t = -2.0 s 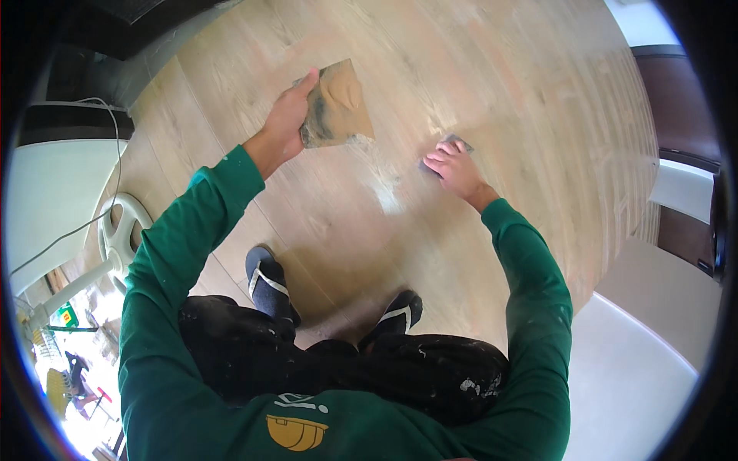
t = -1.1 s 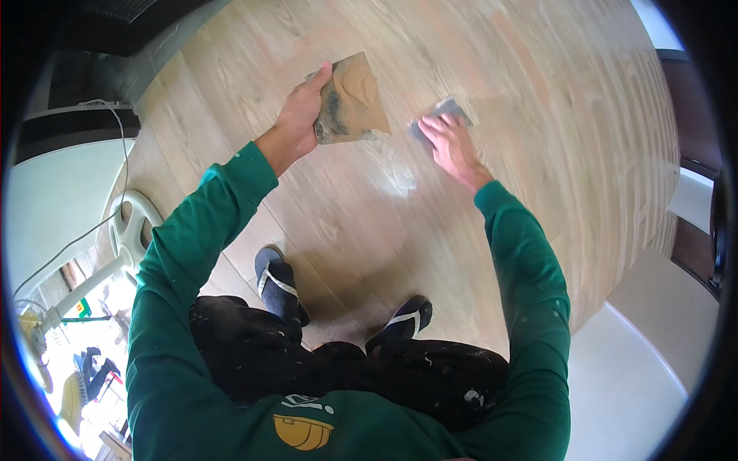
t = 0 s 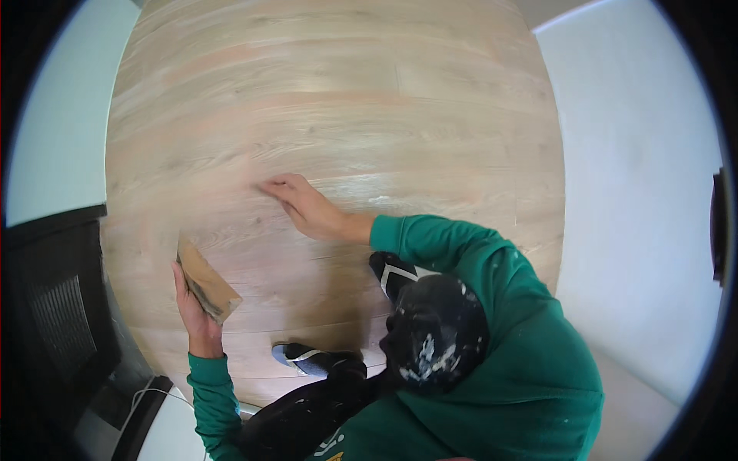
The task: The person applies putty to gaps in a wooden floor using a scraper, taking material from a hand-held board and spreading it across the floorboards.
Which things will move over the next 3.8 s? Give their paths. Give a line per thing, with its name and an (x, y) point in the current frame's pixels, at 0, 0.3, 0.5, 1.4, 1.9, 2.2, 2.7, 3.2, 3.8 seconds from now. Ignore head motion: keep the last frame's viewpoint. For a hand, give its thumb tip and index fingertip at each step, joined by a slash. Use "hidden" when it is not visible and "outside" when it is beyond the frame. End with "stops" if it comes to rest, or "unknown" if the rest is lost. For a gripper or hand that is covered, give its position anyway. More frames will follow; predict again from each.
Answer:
putty-smeared metal scraper: (209, 282) (264, 290) (312, 274) (396, 247) (460, 227) (444, 263) (511, 304) (382, 318) (458, 398)
gray metal scraper: (265, 189) (293, 193) (322, 184) (400, 185) (463, 172) (457, 189) (549, 235) (343, 114) (288, 226)
left hand: (177, 263)/(197, 247) (232, 258)/(256, 245) (291, 234)/(317, 223) (363, 232)/(384, 214) (421, 206)/(431, 189) (405, 248)/(427, 222) (489, 281)/(500, 273) (293, 352)/(297, 290) outside/(401, 417)
right hand: (284, 202)/(266, 189) (317, 188)/(303, 190) (355, 193)/(338, 190) (456, 374)/(462, 365) (615, 318)/(610, 298) (586, 374)/(582, 327) (567, 259)/(542, 244) (354, 110)/(365, 137) (296, 221)/(312, 230)

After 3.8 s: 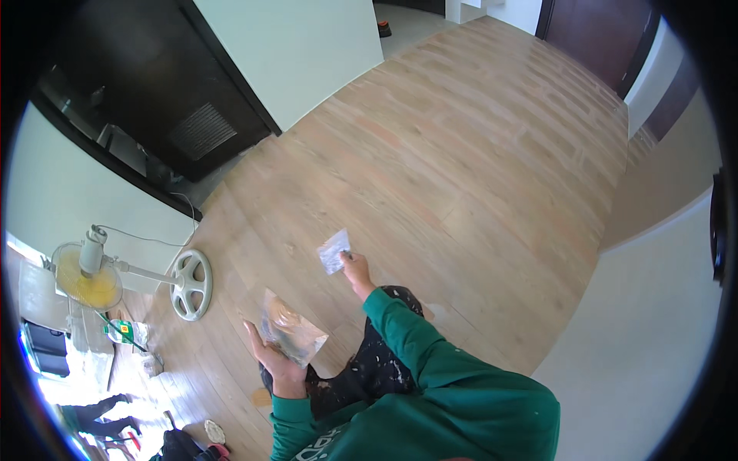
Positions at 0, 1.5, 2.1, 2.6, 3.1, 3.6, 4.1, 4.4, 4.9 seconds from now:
putty-smeared metal scraper: (291, 328) (262, 330) (255, 333) (230, 366) (265, 330) (236, 333) (243, 342) (268, 366) (252, 363)
gray metal scraper: (334, 251) (277, 323) (294, 374) (276, 302) (279, 353) (282, 333) (289, 333) (287, 319) (243, 307)
left hand: (245, 327)/(275, 309) (225, 330)/(246, 310) (214, 324)/(238, 306) (247, 362)/(244, 371) (240, 335)/(260, 318) (202, 350)/(218, 322) (217, 350)/(243, 354) (245, 355)/(262, 360) (221, 362)/(239, 345)
right hand: (339, 253)/(340, 264) (286, 345)/(287, 316) (282, 360)/(284, 382) (289, 293)/(279, 288) (277, 334)/(271, 327) (285, 319)/(286, 309) (294, 322)/(292, 315) (286, 309)/(284, 303) (265, 325)/(245, 299)

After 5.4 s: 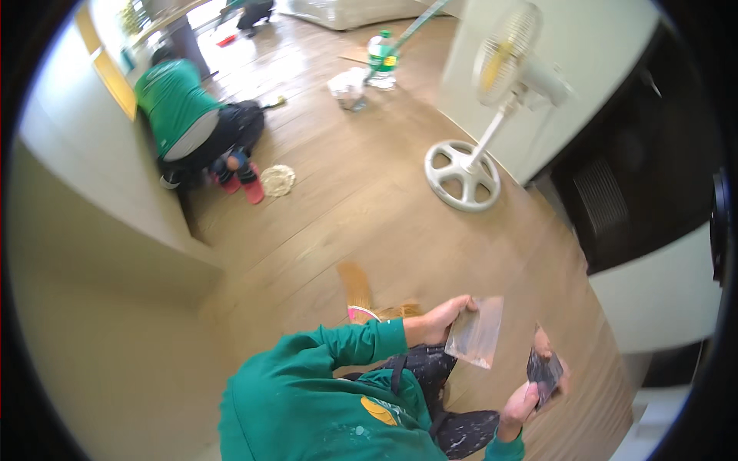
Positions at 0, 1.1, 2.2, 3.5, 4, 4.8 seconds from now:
putty-smeared metal scraper: (476, 331) (535, 386) (472, 335) (509, 423) (447, 353) (438, 346)
gray metal scraper: (545, 366) (571, 403) (498, 440) (514, 436) (502, 446) (502, 447)
left hand: (475, 305)/(484, 316) (561, 361)/(555, 369) (485, 319)/(483, 325) (526, 410)/(521, 420) (462, 335)/(462, 341) (450, 329)/(450, 336)
right hand: (531, 389)/(550, 375) (556, 418)/(552, 412) (486, 442)/(493, 433) (500, 438)/(510, 431) (500, 449)/(505, 446) (500, 445)/(504, 442)

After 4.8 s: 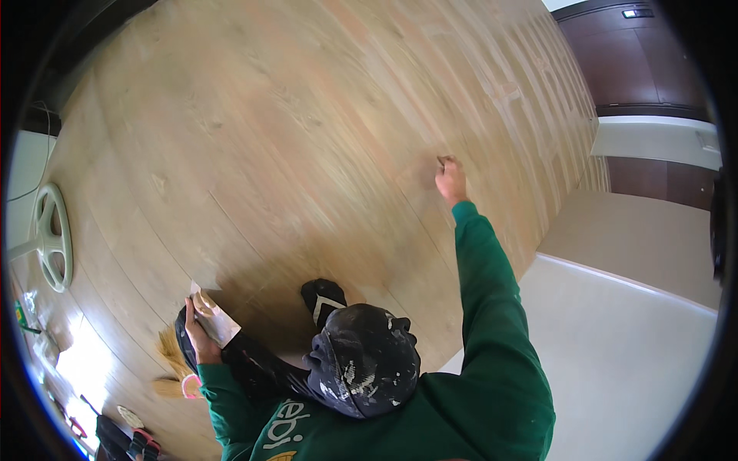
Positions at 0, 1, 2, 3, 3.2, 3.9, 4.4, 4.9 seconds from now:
putty-smeared metal scraper: (213, 317) (213, 313) (312, 243) (320, 238) (218, 248) (194, 287) stops
gray metal scraper: (443, 165) (424, 170) (354, 237) (428, 257) (438, 236) (416, 222) (417, 259) (432, 287)
left hand: (187, 299)/(201, 292) (187, 297)/(201, 289) (297, 199)/(322, 200) (317, 254)/(323, 221) (196, 235)/(214, 230) (174, 278)/(192, 272) stops
right hand: (438, 168)/(436, 159) (421, 175)/(421, 168) (346, 264)/(343, 238) (448, 252)/(432, 240) (438, 242)/(435, 231) (414, 241)/(418, 223) (427, 274)/(431, 257) (436, 300)/(441, 285)

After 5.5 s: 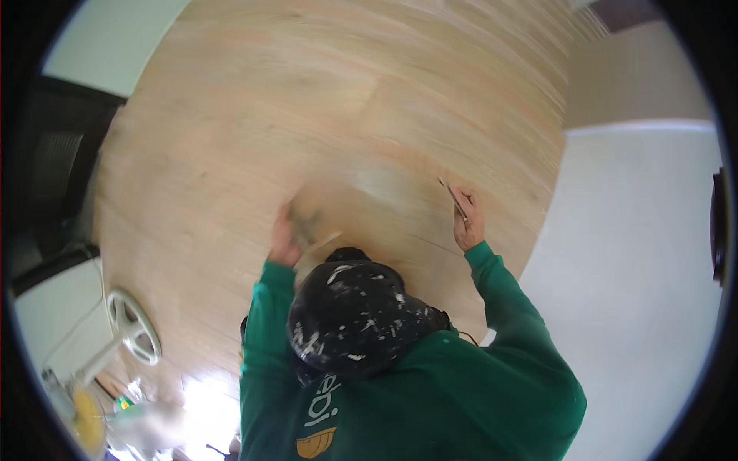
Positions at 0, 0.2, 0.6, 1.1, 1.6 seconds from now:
putty-smeared metal scraper: (315, 219) (358, 164) (350, 172) (222, 263) (221, 281)
gray metal scraper: (453, 199) (401, 187) (430, 138) (506, 209) (402, 148)
left hand: (287, 203)/(307, 197) (333, 129)/(368, 136) (305, 123)/(346, 125) (208, 251)/(215, 241) (216, 276)/(212, 265)
right hand: (458, 209)/(453, 190) (406, 195)/(394, 182) (450, 155)/(439, 131) (496, 217)/(501, 216) (398, 161)/(406, 160)

